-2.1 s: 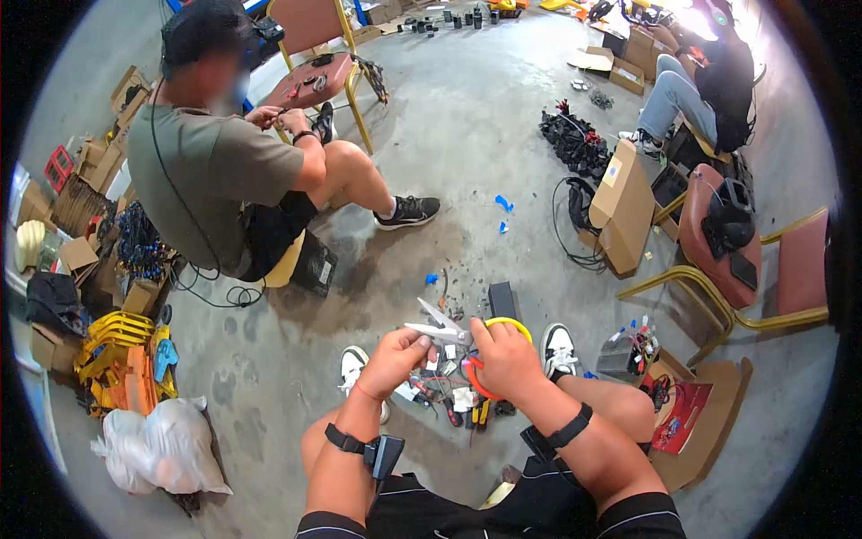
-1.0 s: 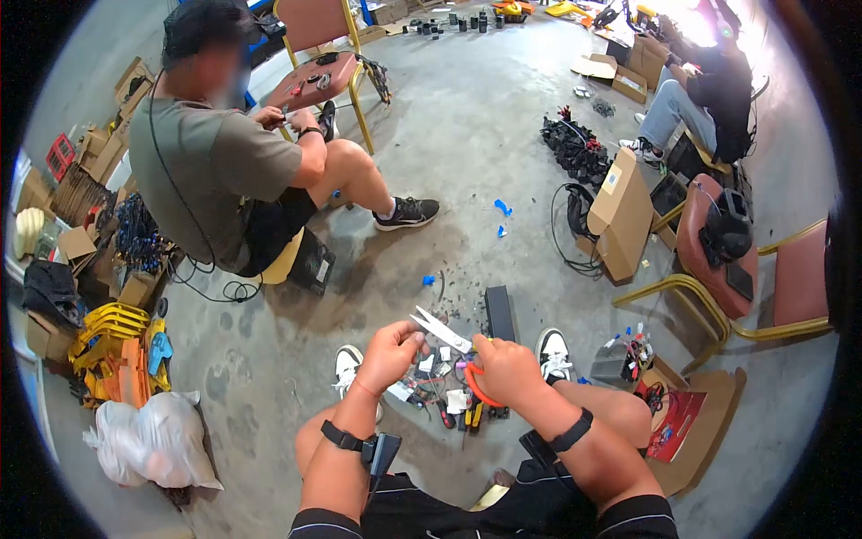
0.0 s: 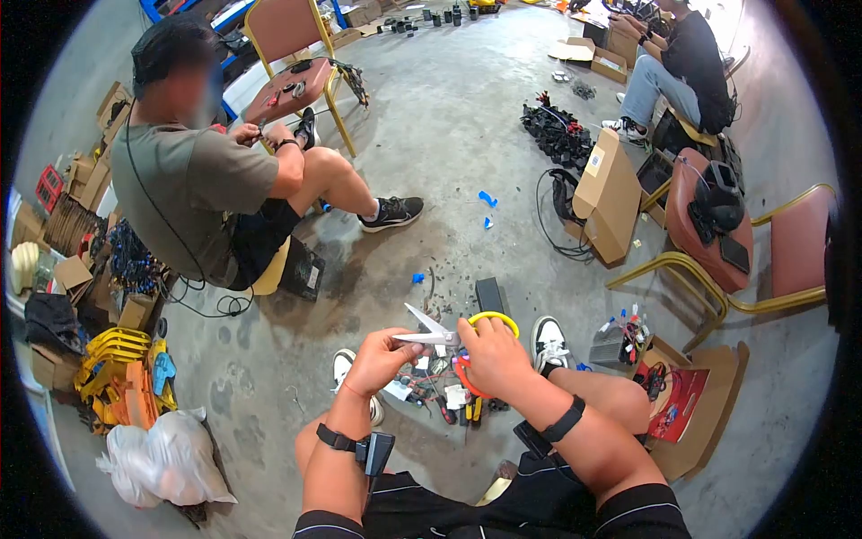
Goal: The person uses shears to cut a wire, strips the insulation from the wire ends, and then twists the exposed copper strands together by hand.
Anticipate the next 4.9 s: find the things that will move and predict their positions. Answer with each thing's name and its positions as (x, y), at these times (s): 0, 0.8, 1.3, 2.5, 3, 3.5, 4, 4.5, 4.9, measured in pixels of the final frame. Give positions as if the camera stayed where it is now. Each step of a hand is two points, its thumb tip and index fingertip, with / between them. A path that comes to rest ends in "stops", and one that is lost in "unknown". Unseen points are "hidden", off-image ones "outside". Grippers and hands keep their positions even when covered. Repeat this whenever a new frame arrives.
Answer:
shears with orange and yellow handles: (451, 340) (449, 353) (457, 353) (449, 347) (449, 350) (447, 353) (451, 356) (462, 337) (488, 303)
black cable with connector and short leads: (419, 345) (409, 349) (418, 341) (410, 334) (416, 342) (411, 340) (410, 339) (422, 336) (408, 325)
left hand: (420, 347)/(427, 340) (407, 351)/(414, 347) (413, 346)/(411, 342) (409, 339)/(406, 329) (410, 345)/(411, 338) (401, 344)/(406, 335) (398, 346)/(406, 335) (411, 343)/(416, 335) (403, 328)/(414, 328)
right hand: (469, 356)/(464, 322) (462, 368)/(470, 359) (460, 366)/(474, 359) (452, 364)/(466, 356) (452, 371)/(465, 357) (449, 374)/(465, 363) (460, 372)/(469, 365) (459, 363)/(458, 359) (473, 328)/(484, 318)

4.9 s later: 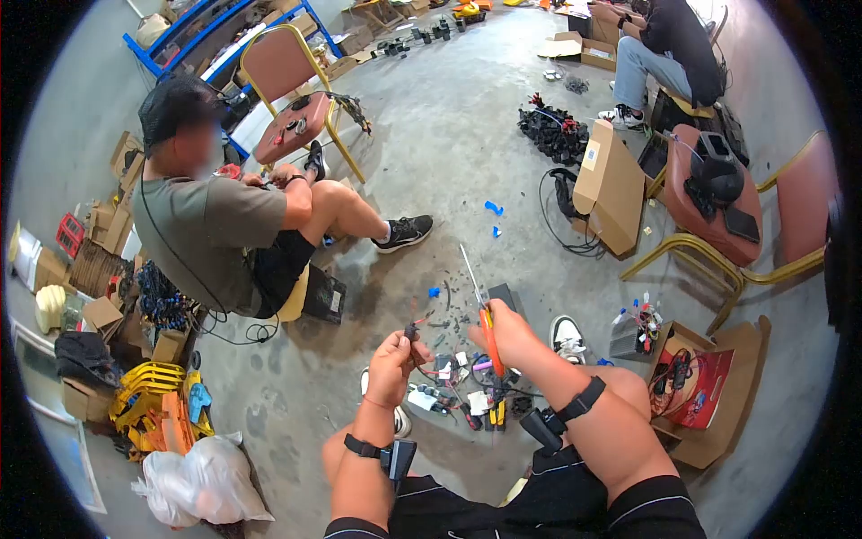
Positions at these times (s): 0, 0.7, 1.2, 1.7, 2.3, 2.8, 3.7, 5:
shears with orange and yellow handles: (482, 307) (429, 336) (419, 342) (405, 351) (421, 343) (416, 345) (411, 358) (425, 362)
black cable with connector and short leads: (411, 334) (395, 331) (386, 338) (388, 339) (384, 333) (382, 340) (377, 345) (393, 340)
left hand: (406, 337)/(416, 336) (393, 338)/(399, 328) (398, 333)/(399, 322) (393, 336)/(396, 327) (389, 329)/(391, 317) (390, 335)/(394, 324) (377, 350)/(377, 331) (399, 346)/(404, 334)
right hand: (469, 332)/(482, 321) (435, 357)/(440, 340) (426, 364)/(430, 339) (422, 366)/(419, 339) (423, 367)/(425, 337) (420, 366)/(421, 338) (421, 371)/(423, 358) (430, 382)/(436, 363)

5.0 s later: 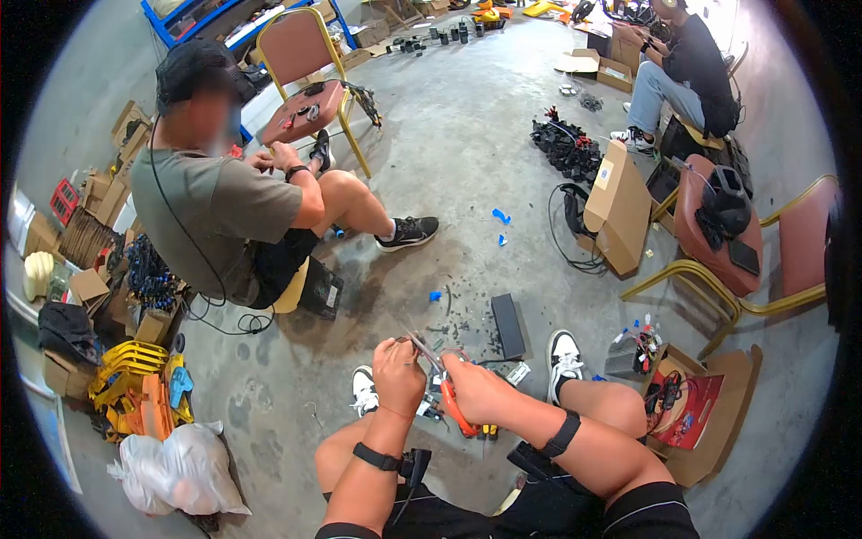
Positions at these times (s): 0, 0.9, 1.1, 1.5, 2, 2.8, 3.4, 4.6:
shears with orange and yellow handles: (440, 371) (440, 377) (455, 361) (452, 363) (451, 358) (450, 358) (439, 363) (447, 356)
black cable with connector and short leads: (407, 345) (409, 353) (408, 346) (422, 346) (427, 345) (424, 354) (414, 347) (411, 333)
left hand: (412, 352)/(419, 340) (414, 362)/(416, 352) (411, 348)/(422, 342) (415, 340)/(426, 339) (428, 345)/(430, 337) (431, 355)/(426, 347) (415, 357)/(413, 347) (411, 339)/(416, 331)

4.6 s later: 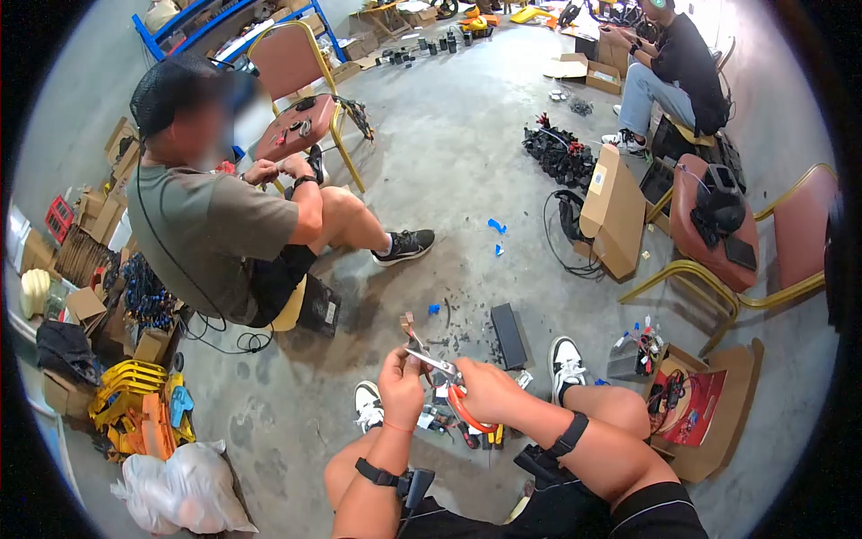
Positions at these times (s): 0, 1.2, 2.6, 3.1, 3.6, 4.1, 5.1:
shears with orange and yellow handles: (451, 371) (446, 369) (449, 372) (455, 383) (467, 378) (470, 370) (465, 371)
black cable with connector and short leads: (414, 349) (416, 354) (415, 357) (415, 365) (424, 367) (409, 357) (401, 362)
left hand: (414, 355)/(418, 347) (421, 362)/(429, 358) (414, 357)/(425, 365) (414, 365)/(425, 376) (416, 363)/(428, 377) (400, 354)/(416, 364) (394, 355)/(413, 369)
right hand: (453, 391)/(463, 375) (455, 385)/(464, 376) (458, 389)/(467, 378) (458, 401)/(466, 390) (471, 401)/(463, 398) (480, 387)/(478, 364) (477, 383)/(471, 361)

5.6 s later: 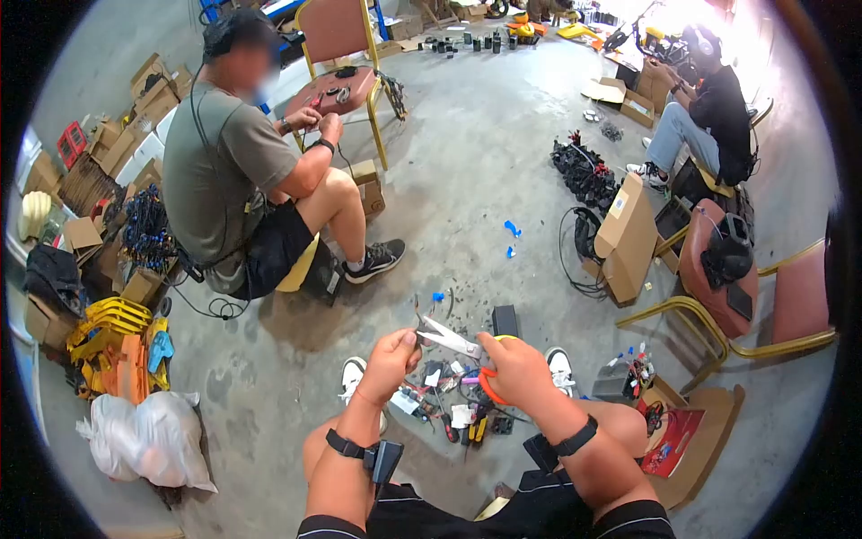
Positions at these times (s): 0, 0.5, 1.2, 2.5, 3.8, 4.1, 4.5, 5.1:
shears with orange and yellow handles: (475, 352) (470, 357) (464, 369) (460, 361) (476, 352) (475, 339) (481, 338) (498, 357)
black cable with connector and short leads: (416, 337) (417, 334) (415, 333) (418, 332) (435, 346) (452, 349) (458, 362) (435, 344)
left hand: (412, 333)/(428, 344) (410, 332)/(427, 342) (407, 332)/(425, 339) (428, 339)/(428, 322) (428, 352)/(418, 343) (451, 359)/(442, 343) (451, 370)/(446, 359) (428, 359)/(434, 354)
right hand: (488, 366)/(482, 338) (481, 375)/(477, 352) (467, 393)/(456, 382) (464, 379)/(464, 361) (461, 373)/(464, 350) (455, 364)/(456, 328) (467, 369)/(463, 341) (503, 382)/(506, 352)

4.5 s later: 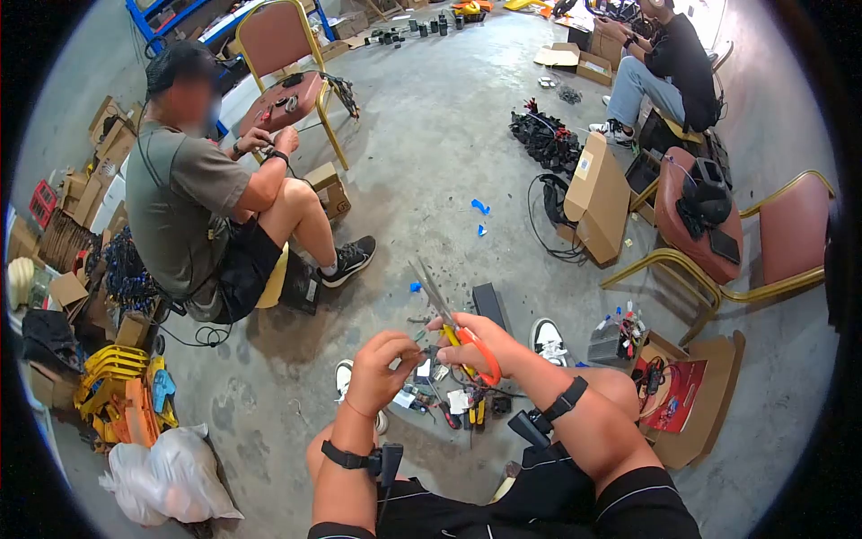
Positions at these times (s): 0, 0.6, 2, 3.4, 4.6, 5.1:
shears with orange and yellow handles: (450, 325) (469, 341) (465, 353) (456, 355) (465, 324) (455, 311)
black cable with connector and short leads: (430, 352) (402, 338) (405, 329) (401, 331) (427, 344) (426, 330)
left hand: (424, 361)/(416, 351) (398, 354)/(402, 348) (397, 340)/(397, 340) (395, 350)/(402, 344) (412, 351)/(407, 348) (400, 328)/(399, 329)
right hand: (439, 357)/(433, 330) (478, 365)/(476, 335) (479, 372)/(472, 345) (467, 373)/(466, 354) (445, 345)/(453, 308) (434, 342)/(435, 313)

